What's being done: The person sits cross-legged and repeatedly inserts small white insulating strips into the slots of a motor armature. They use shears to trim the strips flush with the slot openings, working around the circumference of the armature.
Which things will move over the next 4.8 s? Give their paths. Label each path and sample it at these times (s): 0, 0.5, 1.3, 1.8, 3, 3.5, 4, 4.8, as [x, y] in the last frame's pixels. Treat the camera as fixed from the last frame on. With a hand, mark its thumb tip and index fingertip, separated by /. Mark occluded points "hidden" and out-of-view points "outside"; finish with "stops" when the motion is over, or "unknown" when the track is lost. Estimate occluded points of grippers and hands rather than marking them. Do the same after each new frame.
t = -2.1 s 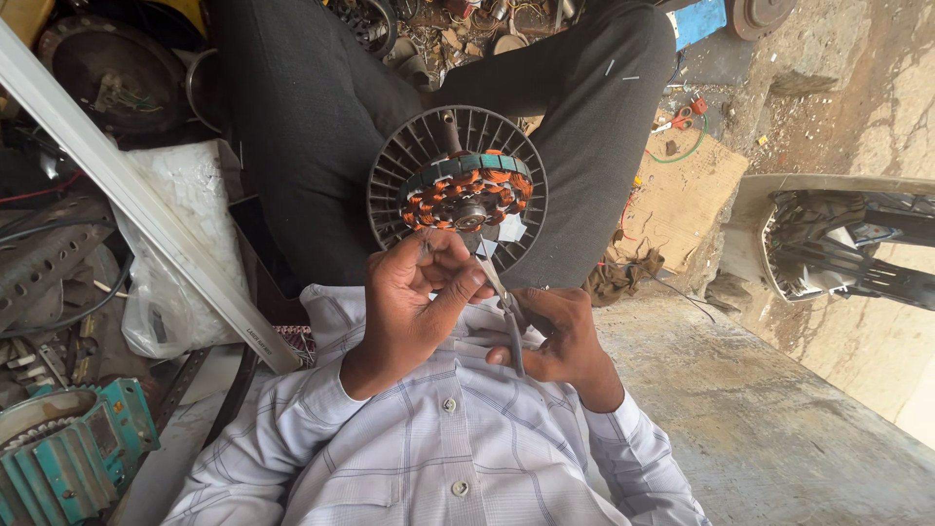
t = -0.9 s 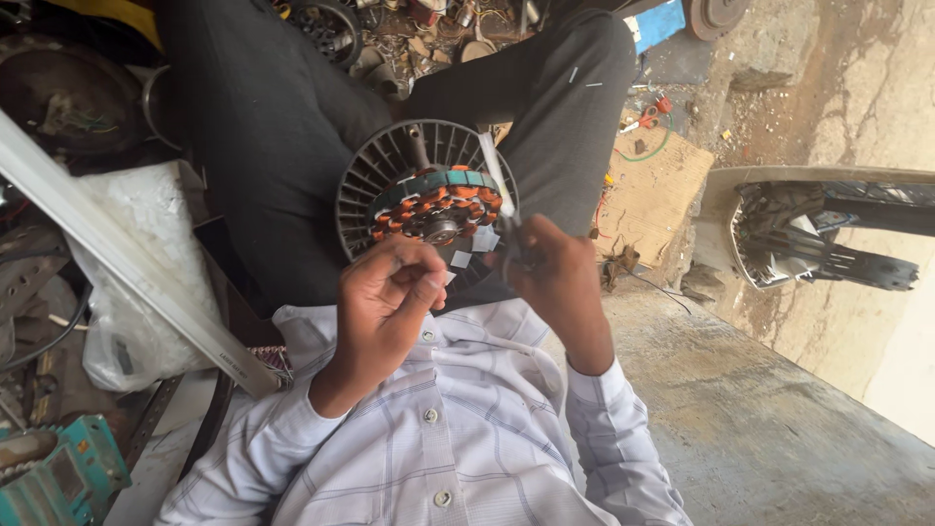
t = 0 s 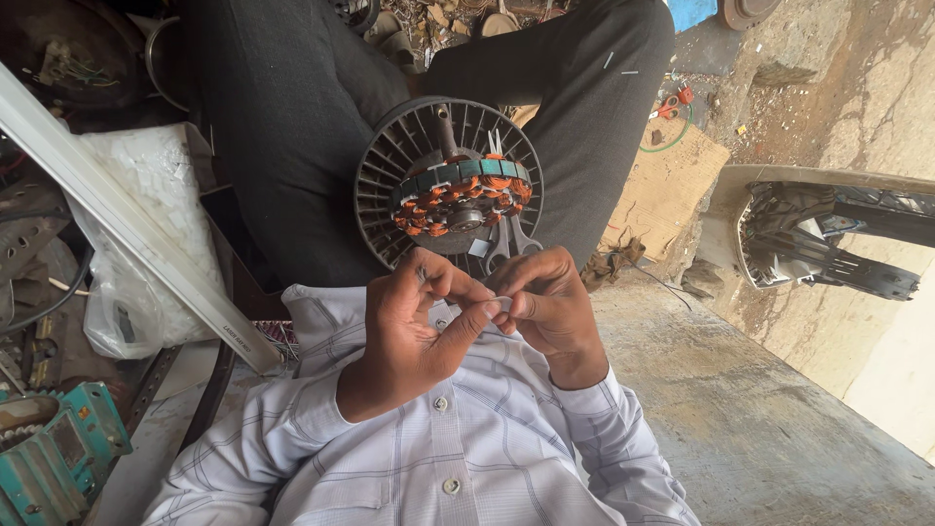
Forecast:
teal motor armature with copper windings: [460, 191] [460, 191] [460, 191] [460, 191] [467, 157] [463, 162] [456, 155] [454, 154]
small white insulating strip: [503, 304] [498, 300] [489, 289] [498, 292] [521, 196] [498, 196] [489, 186] [484, 189]
left hand: [491, 303]/[448, 295] [491, 299]/[459, 280] [483, 285]/[484, 285] [495, 284]/[490, 285] [497, 175]/[466, 130] [488, 191]/[453, 156] [451, 184]/[443, 149] [468, 178]/[452, 129]
right hand: [522, 307]/[511, 297] [499, 311]/[503, 294] [497, 299]/[511, 270] [506, 296]/[507, 288] [523, 195]/[540, 185] [512, 210]/[511, 181] [499, 201]/[497, 172] [489, 194]/[512, 163]

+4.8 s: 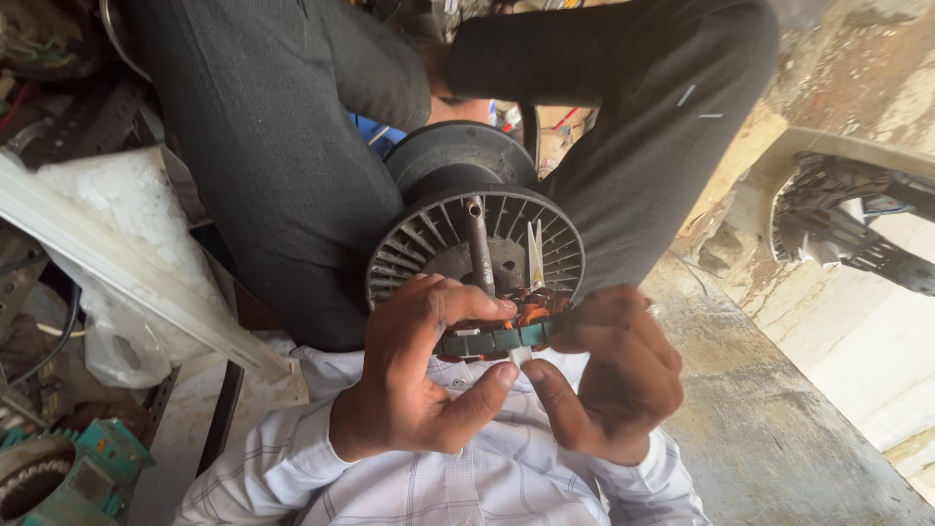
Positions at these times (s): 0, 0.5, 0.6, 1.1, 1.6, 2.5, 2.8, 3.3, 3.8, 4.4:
steel scissors: [536, 283] [536, 283] [536, 283] [536, 283] [536, 283] [548, 284] [633, 341] [556, 408] [555, 420] [568, 315]
teal motor armature with copper windings: [489, 335] [497, 312] [496, 311] [499, 339] [511, 420] stops
small white insulating strip: [520, 357] [523, 331] [523, 330] hidden hidden hidden hidden hidden hidden hidden
small white insulating strip: hidden hidden hidden hidden hidden hidden hidden [552, 447] [540, 450] [507, 433]
left hand: [504, 365]/[490, 310] [528, 352]/[504, 319] [526, 350]/[505, 320] [484, 360]/[482, 328] [425, 422]/[403, 405] [500, 328]/[497, 317] [498, 358]/[494, 339] [544, 452]/[545, 439] [533, 452]/[534, 439] [500, 432]/[501, 425]
right hand: [526, 358]/[557, 331] [536, 361]/[545, 320] [534, 360]/[541, 322] [595, 360]/[624, 325] [504, 342]/[503, 337] [503, 295]/[554, 228] [577, 367]/[622, 296] [520, 476]/[540, 399] [523, 486]/[542, 416] [544, 355]/[585, 337]

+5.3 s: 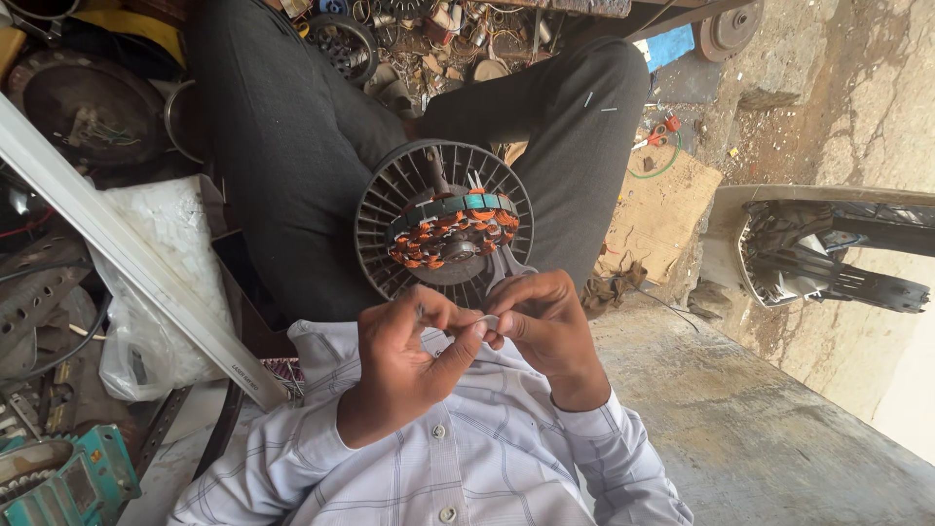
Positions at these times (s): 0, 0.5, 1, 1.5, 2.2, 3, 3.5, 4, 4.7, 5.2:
teal motor armature with copper windings: [453, 226] [453, 226] [453, 226] [453, 226] [453, 226] [453, 226] [448, 206] [451, 210] [444, 215] [449, 230]
small white insulating strip: [491, 321] [490, 322] [488, 316] [490, 318] [491, 327] [485, 303] [510, 240] [483, 249] [473, 239] [477, 237]
left hand: [480, 322]/[451, 326] [480, 328]/[451, 319] [486, 324]/[483, 313] [479, 307]/[475, 313] [480, 317]/[479, 316] [485, 305]/[471, 291] [483, 226]/[462, 179] [477, 240]/[447, 225] [454, 246]/[453, 212] [475, 257]/[453, 256]
right hand: [506, 323]/[498, 318] [494, 340]/[496, 320] [491, 320]/[494, 300] [498, 326]/[494, 315] [494, 329]/[495, 322] [496, 304]/[497, 292] [515, 243]/[527, 232] [498, 257]/[492, 237] [485, 249]/[484, 226] [488, 241]/[489, 223]

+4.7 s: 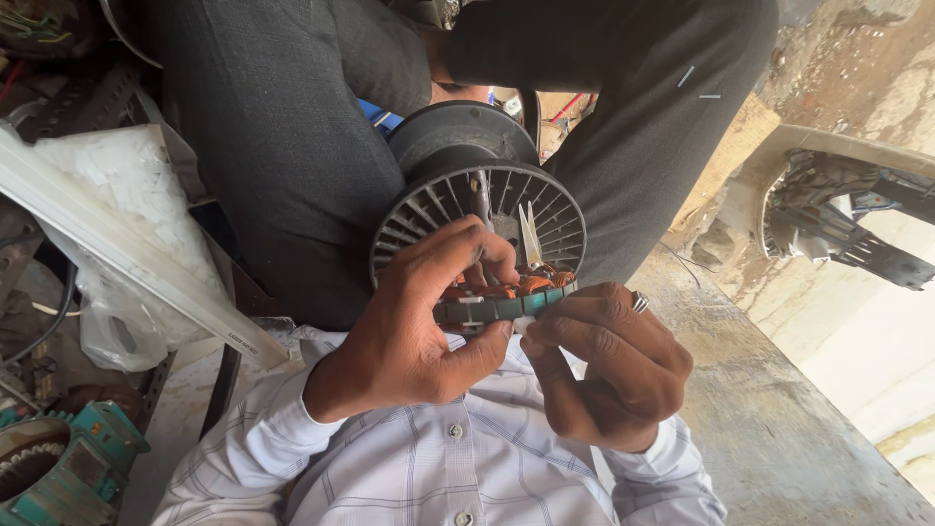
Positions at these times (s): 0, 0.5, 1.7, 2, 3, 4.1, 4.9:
steel scissors: [535, 264] [535, 264] [535, 264] [535, 264] [535, 264] [535, 264] [570, 277]
small white insulating strip: [523, 324] [528, 319] [526, 323] [523, 321] [532, 302] hidden hidden
left hand: [499, 328]/[504, 289] [518, 328]/[494, 330] [508, 344]/[519, 331] [495, 325]/[479, 266] [538, 330]/[476, 266] [452, 328]/[407, 280] [517, 324]/[521, 320]
right hand: [535, 330]/[542, 322] [538, 320]/[547, 313] [538, 316]/[541, 316] [534, 313]/[534, 313] [550, 344]/[570, 319] [554, 316]/[565, 307] [581, 296]/[600, 284]

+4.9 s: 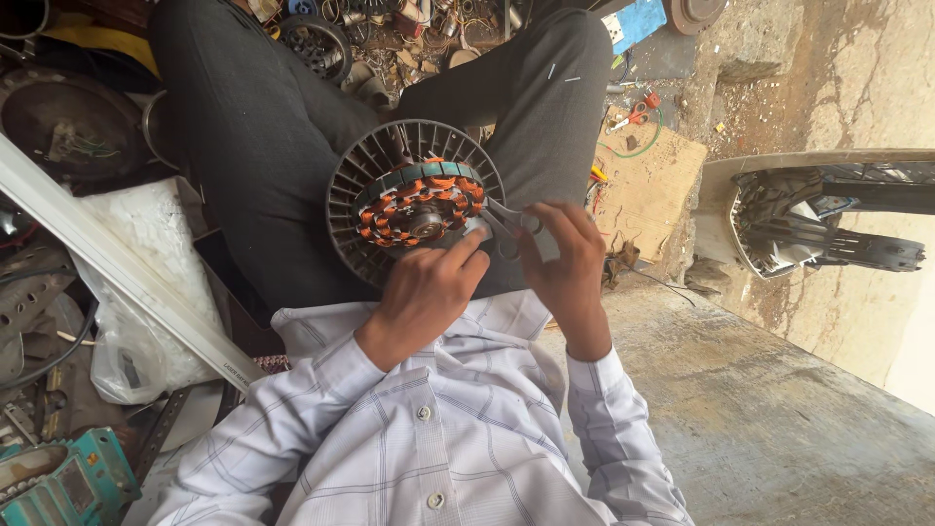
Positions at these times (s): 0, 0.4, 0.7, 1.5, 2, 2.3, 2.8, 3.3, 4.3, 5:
steel scissors: [497, 209] [499, 199] [551, 242] [473, 294] [476, 294] [485, 291] [482, 202] [468, 207] stops
small white insulating strip: hidden hidden hidden [445, 267] [445, 268] [450, 265] [430, 259] [473, 288] [458, 295] [462, 289]
left hand: [469, 270]/[470, 263] [480, 253]/[482, 247] [461, 268]/[466, 251] [442, 267]/[430, 254] [444, 267]/[438, 262] [449, 266]/[444, 262] [423, 262]/[422, 260] [459, 290]/[436, 273] [439, 295]/[438, 280] [456, 275]/[456, 282]
right hand: [516, 232]/[523, 210] [510, 249]/[520, 212] [526, 269]/[537, 238] [467, 355]/[465, 286] [471, 352]/[470, 291] [484, 337]/[488, 294] [478, 249]/[501, 245] [493, 281]/[484, 276] [461, 297]/[467, 287] [477, 294]/[473, 279]

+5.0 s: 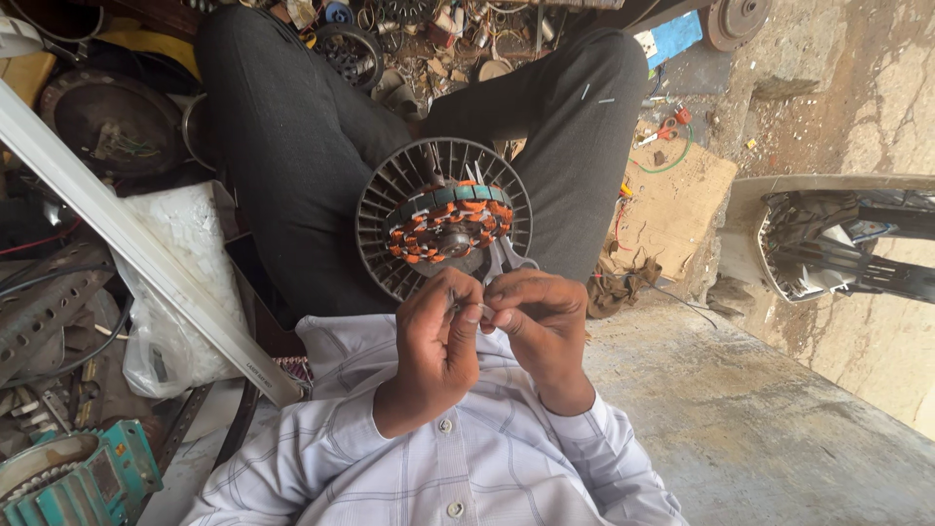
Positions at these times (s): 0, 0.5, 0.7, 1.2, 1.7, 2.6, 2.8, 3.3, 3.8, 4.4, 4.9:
teal motor armature with copper windings: [449, 221] [449, 221] [449, 221] [448, 214] [455, 235] [455, 234] [454, 234] [453, 234] [443, 211] [447, 204] [446, 191]
small white insulating strip: [485, 313] [484, 306] [485, 296] [485, 260] [485, 225] [464, 217] [465, 221] [465, 224] [459, 224] [469, 227] [463, 187]
left hand: [480, 300]/[479, 305] [480, 300]/[478, 304] [472, 285]/[470, 279] [463, 238]/[454, 222] [474, 253]/[478, 247] [463, 250]/[459, 242] [467, 254]/[462, 239] [459, 256]/[461, 240] [446, 227]/[437, 180] [458, 220]/[417, 137] [467, 194]/[416, 131]
right hand: [500, 318]/[496, 303] [494, 307]/[491, 296] [480, 302]/[488, 293] [496, 227]/[504, 215] [503, 233]/[495, 210] [472, 229]/[469, 207] [475, 231]/[469, 209] [474, 230]/[468, 209] [478, 226]/[464, 203] [476, 229]/[489, 203] [487, 228]/[487, 198]

